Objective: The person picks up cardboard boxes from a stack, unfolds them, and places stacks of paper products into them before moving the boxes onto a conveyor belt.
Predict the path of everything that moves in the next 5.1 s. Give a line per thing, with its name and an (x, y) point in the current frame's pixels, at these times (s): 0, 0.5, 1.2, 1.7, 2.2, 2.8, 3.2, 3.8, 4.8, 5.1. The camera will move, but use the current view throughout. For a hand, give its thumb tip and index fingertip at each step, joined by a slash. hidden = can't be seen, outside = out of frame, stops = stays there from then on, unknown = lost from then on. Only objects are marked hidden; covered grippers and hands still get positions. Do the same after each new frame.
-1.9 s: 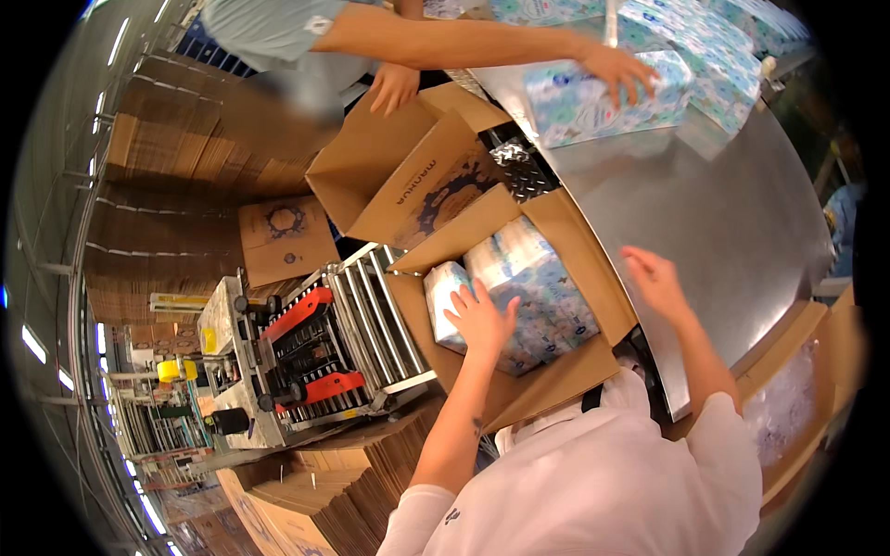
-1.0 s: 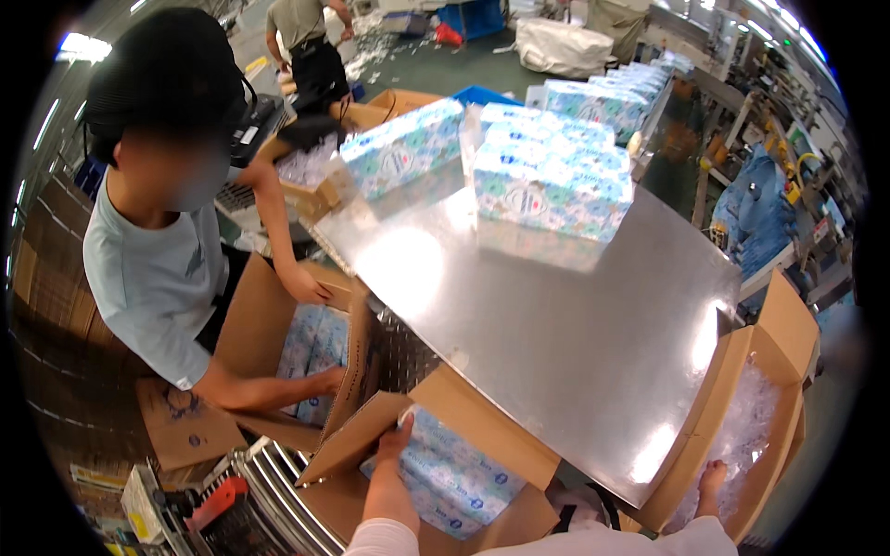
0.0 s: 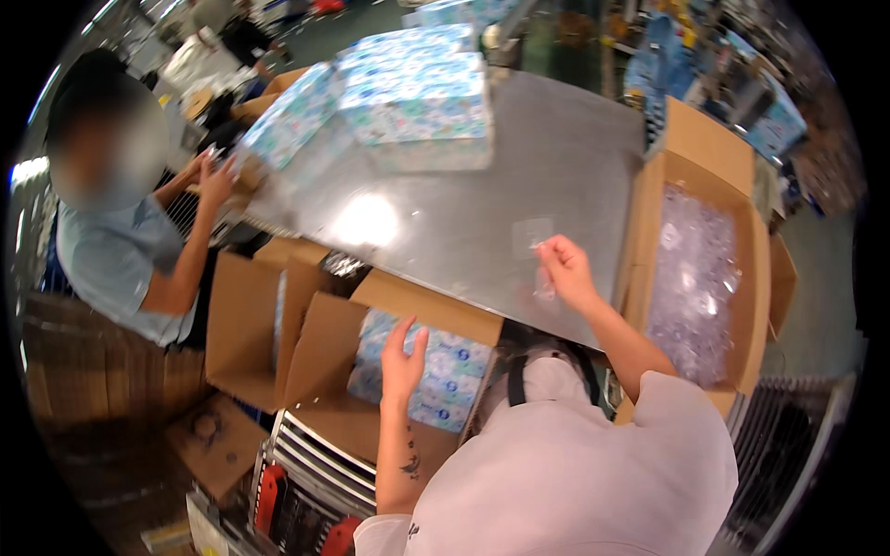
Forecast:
brown cardboard box: (389, 368) (389, 368) (389, 368) (389, 368) (389, 368) (389, 368) (389, 368) (389, 368) (398, 397) (407, 385)
bundle of blue floral tissue packs: (414, 95) (414, 95) (414, 100) (422, 152) (481, 215) (467, 221) (392, 322) (400, 396) (393, 396) (413, 371)
left hand: (419, 335)/(408, 324) (360, 439)/(328, 451) (379, 458)/(350, 472) (372, 416)/(337, 423) (498, 294)/(467, 252) (382, 253)/(411, 239) (362, 411)/(365, 389) (349, 368)/(336, 368) (458, 441)/(432, 414) (388, 415)/(381, 407)
right hand: (542, 250)/(540, 259) (394, 246)/(397, 245) (397, 65)/(402, 56) (369, 109)/(386, 114) (488, 110)/(481, 101) (495, 128)/(474, 137) (414, 250)/(400, 263) (359, 366)/(349, 338) (359, 378)/(337, 356) (411, 382)/(388, 362)

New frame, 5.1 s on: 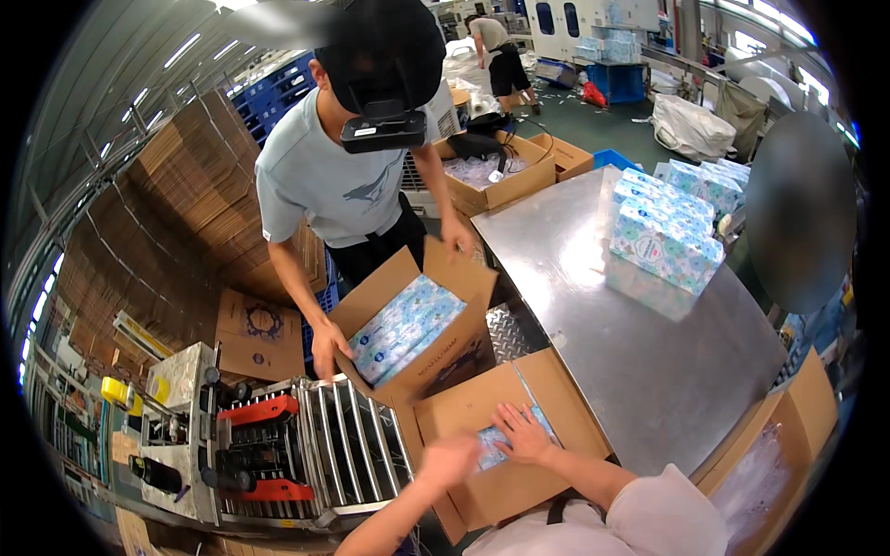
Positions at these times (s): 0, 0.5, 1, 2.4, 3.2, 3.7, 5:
brown cardboard box: (501, 445) (514, 438) (478, 470) (379, 463) (265, 440) (235, 437) hidden
bundle of blue floral tissue packs: (508, 438) (521, 432) (478, 469) hidden hidden hidden hidden
left hand: (461, 455)/(461, 445) (458, 391)/(448, 395) (403, 489)/(401, 497) (347, 424)/(340, 428) (303, 435)/(285, 424) (241, 533)/(228, 528) unknown
right hand: (497, 445)/(496, 417) (564, 457)/(565, 452) (571, 381)/(550, 389) (479, 456)/(490, 443) (332, 424)/(347, 419) (400, 470)/(403, 468) (444, 382)/(434, 357)

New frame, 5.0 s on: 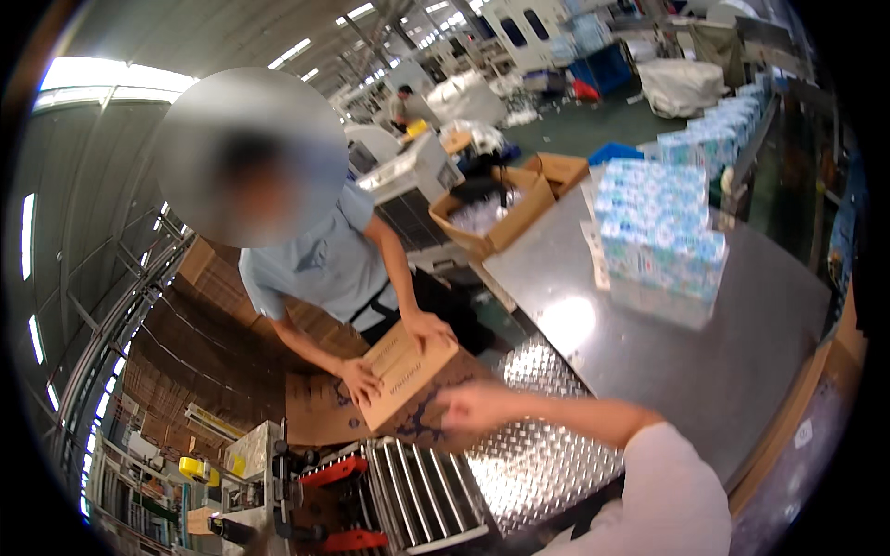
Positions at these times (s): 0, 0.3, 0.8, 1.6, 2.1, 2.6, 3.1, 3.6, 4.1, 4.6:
brown cardboard box: hidden hidden (457, 505) (415, 496) (488, 501) (457, 508) (514, 474) (450, 502) (464, 520) (476, 513)
left hand: outside (231, 519)/(238, 527) (274, 532)/(303, 535) (404, 543)/(408, 546) (492, 540)/(504, 522) (415, 539)/(429, 538) (408, 526)/(425, 502) (343, 546)/(338, 533) outside (438, 540)/(435, 531)
right hand: (445, 427)/(441, 408) (504, 510)/(482, 476) (513, 485)/(520, 476) (512, 439)/(533, 425) (532, 479)/(519, 465) (437, 500)/(428, 491) (598, 425)/(589, 411) (567, 423)/(559, 421) (488, 493)/(487, 465) (552, 478)/(575, 447)

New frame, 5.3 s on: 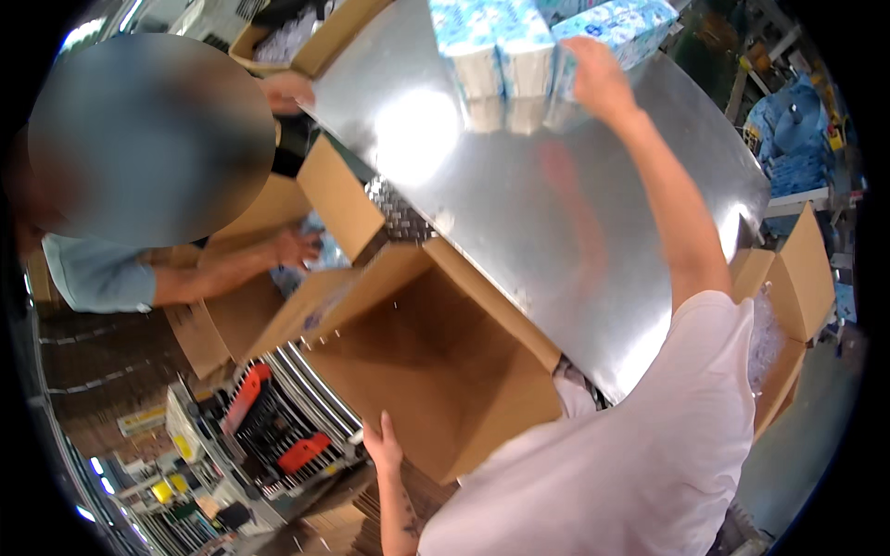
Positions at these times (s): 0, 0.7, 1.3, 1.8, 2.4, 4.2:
brown cardboard box: (431, 361) (415, 337) stops
bundle of blue floral tissue packs: (612, 42) (585, 23) (613, 80) (649, 196) (618, 206) (451, 336)
left hand: (386, 405)/(376, 396) (376, 421)/(348, 417) (432, 305)/(397, 277) (652, 338)/(662, 292) (544, 201)/(568, 204) (415, 304)/(396, 302)
right hand: (581, 66)/(566, 43) outside (562, 7)/(571, 18) (674, 99)/(669, 87) (683, 185)/(659, 181) (413, 301)/(408, 287)

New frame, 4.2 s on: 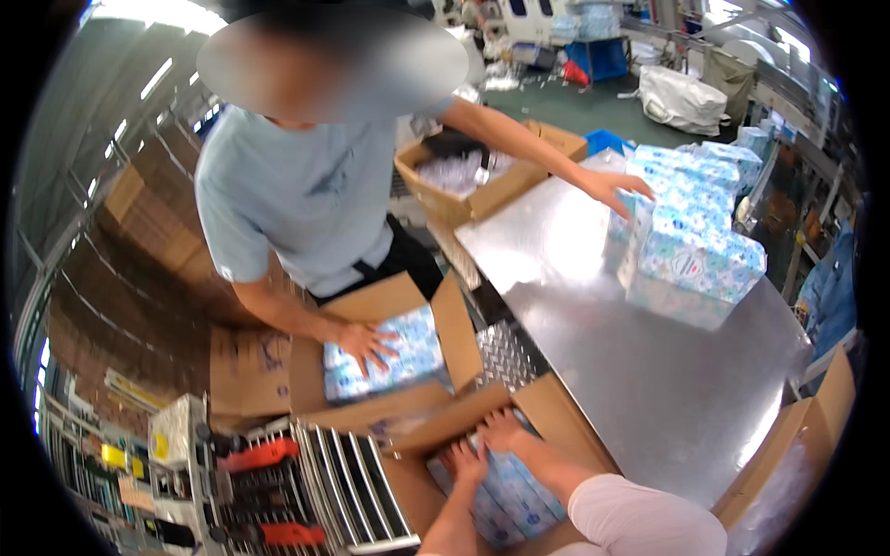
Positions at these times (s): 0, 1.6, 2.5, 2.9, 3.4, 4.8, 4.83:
bundle of blue floral tissue packs: (503, 484) (506, 465) stops
bundle of blue floral tissue packs: (688, 236) (688, 236) (688, 236) (688, 236) (688, 236) (640, 245) (640, 245)
left hand: (486, 444)/(466, 439) (438, 508)/(411, 485) (434, 491)/(416, 471) (433, 493)/(414, 475) (488, 437)/(491, 420) (630, 446)/(636, 438) (641, 447)/(647, 439)

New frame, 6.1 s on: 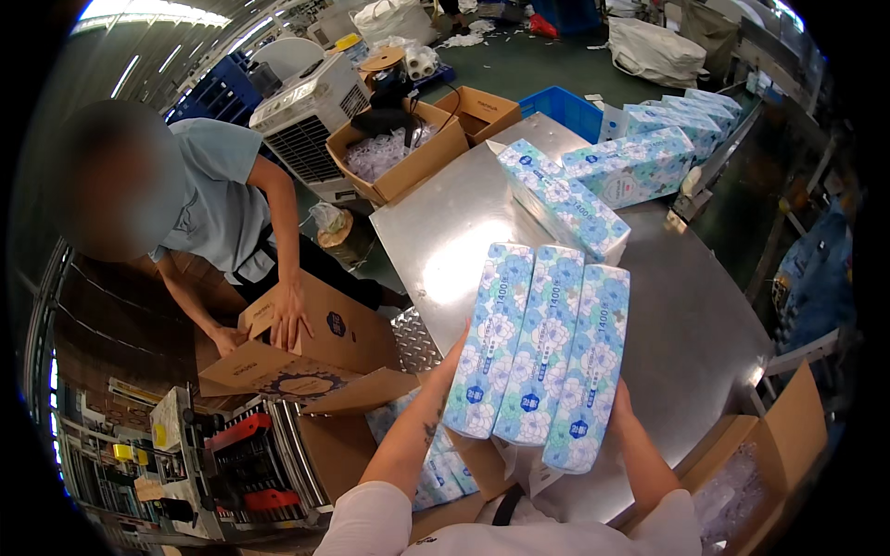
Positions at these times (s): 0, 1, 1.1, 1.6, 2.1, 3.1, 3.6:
brown cardboard box: (396, 452) (396, 452) (396, 452) (396, 452) (396, 452) (396, 452) (423, 447)
bundle of blue floral tissue packs: (540, 350) (381, 467) (372, 473) (409, 465) (419, 461) (419, 447) (412, 455)
left hand: (456, 320)/(484, 322) (314, 506)/(315, 483) (323, 490)/(306, 468) (361, 409)/(356, 415) (365, 402)/(366, 405) (420, 467)/(411, 440) (424, 490)/(416, 475)
right hand: (616, 358)/(597, 354) (465, 430)/(459, 423) (436, 425)/(433, 409) (365, 422)/(395, 405) (367, 417)/(392, 404) (387, 422)/(386, 406) (413, 452)/(409, 433)

